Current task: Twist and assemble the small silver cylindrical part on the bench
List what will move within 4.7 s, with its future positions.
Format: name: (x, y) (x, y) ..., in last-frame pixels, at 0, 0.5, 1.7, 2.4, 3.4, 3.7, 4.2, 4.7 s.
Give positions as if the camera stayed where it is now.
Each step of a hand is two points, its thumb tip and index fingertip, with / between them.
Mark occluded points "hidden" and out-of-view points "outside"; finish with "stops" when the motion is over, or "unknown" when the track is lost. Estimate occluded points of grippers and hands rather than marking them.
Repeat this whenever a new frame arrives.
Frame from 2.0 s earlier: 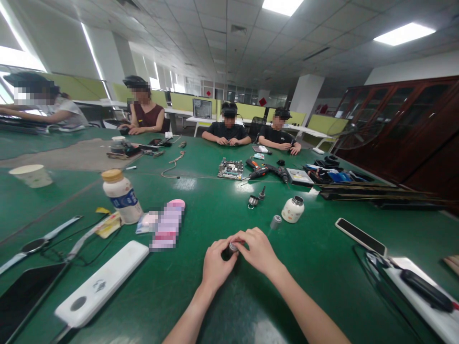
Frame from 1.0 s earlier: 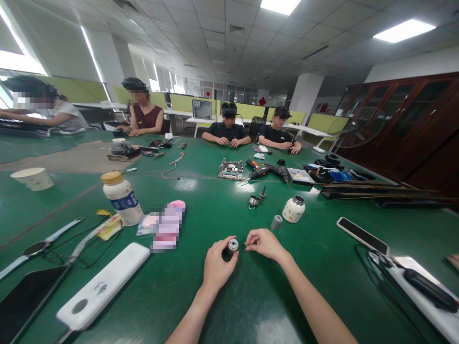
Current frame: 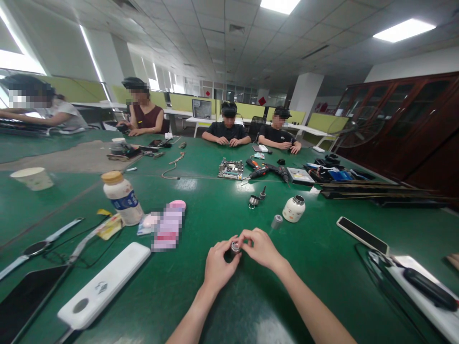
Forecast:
small silver-topped cylindrical part: (235, 247) (235, 247) (233, 244) (235, 246) (236, 246) (236, 246) (232, 243) (239, 276)
tiny metal screw: hidden hidden (244, 235) hidden hidden hidden (243, 238) (245, 260)
left hand: (237, 254)/(240, 240) (238, 253)/(240, 239) (236, 250)/(236, 237) (237, 252)/(239, 240) (237, 252)/(239, 240) (239, 253)/(240, 240) (234, 248)/(232, 238) (243, 285)/(241, 270)
right hand: (241, 244)/(238, 248) (236, 245)/(245, 249) (248, 240)/(250, 250) (241, 244)/(242, 247) (240, 246)/(241, 248) (243, 240)/(248, 245) (244, 240)/(247, 243) (249, 266)/(254, 272)

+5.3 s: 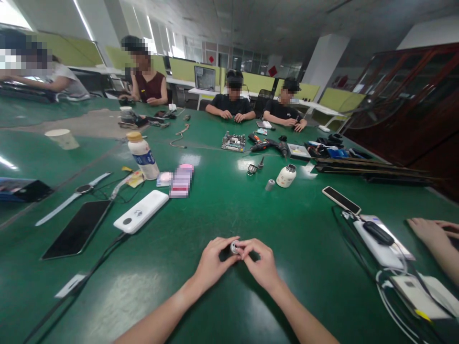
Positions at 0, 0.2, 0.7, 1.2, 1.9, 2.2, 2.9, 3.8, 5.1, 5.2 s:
small silver-topped cylindrical part: (235, 247) (236, 247) (237, 249) (237, 251) (235, 247) (236, 250) (237, 255) (233, 227) stops
left hand: (239, 255)/(241, 239) (239, 255)/(241, 239) (242, 258)/(243, 242) (240, 259)/(242, 246) (240, 257)/(240, 240) (240, 259)/(242, 243) (243, 264)/(244, 251) (232, 235)/(232, 219) (231, 224)/(232, 221) (228, 222)/(228, 219)
right hand: (241, 248)/(242, 259) (241, 250)/(240, 262) (240, 250)/(243, 262) (240, 252)/(240, 248) (249, 249)/(249, 250) (248, 245)/(248, 244) (243, 254)/(236, 253) (234, 237)/(233, 226) (231, 247)/(225, 238) (231, 247)/(225, 238)

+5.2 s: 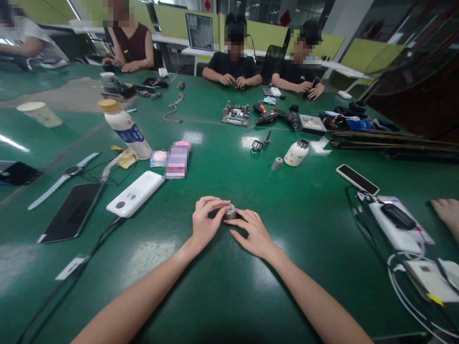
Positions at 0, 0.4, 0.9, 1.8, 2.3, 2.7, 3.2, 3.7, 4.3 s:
left hand: (227, 207)/(227, 204) (223, 205)/(222, 204) (223, 203)/(222, 200) (231, 211)/(231, 211) (223, 205)/(223, 203) (228, 209)/(227, 205) (232, 213)/(232, 209) (223, 204)/(223, 201) (228, 213)/(232, 212)

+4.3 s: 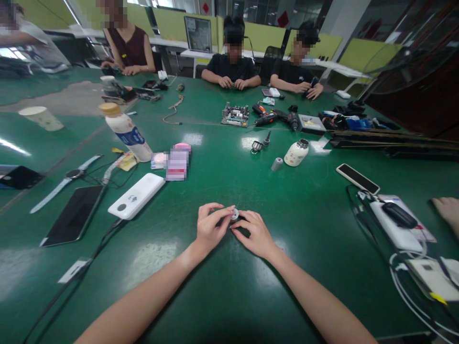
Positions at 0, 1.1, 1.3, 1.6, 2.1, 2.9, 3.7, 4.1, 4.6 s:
left hand: (229, 214)/(233, 212) (222, 204)/(220, 205) (222, 205)/(221, 204) (224, 206)/(219, 197) (229, 209)/(226, 205) (230, 215)/(233, 207) (221, 203)/(219, 198) (232, 214)/(230, 210) (230, 215)/(232, 206)

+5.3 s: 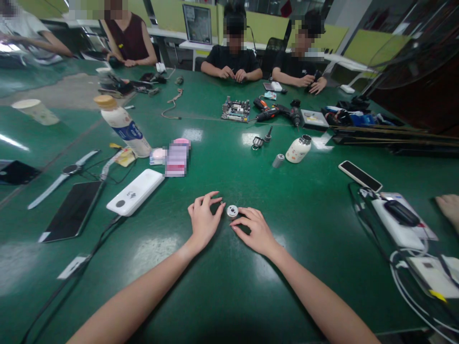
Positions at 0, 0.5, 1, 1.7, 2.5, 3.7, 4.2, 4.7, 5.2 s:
left hand: (223, 204)/(219, 193) (228, 210)/(220, 203) (232, 213)/(230, 205) (228, 212)/(225, 204) (231, 210)/(230, 208) (229, 208)/(229, 205) (232, 211)/(232, 208) stops

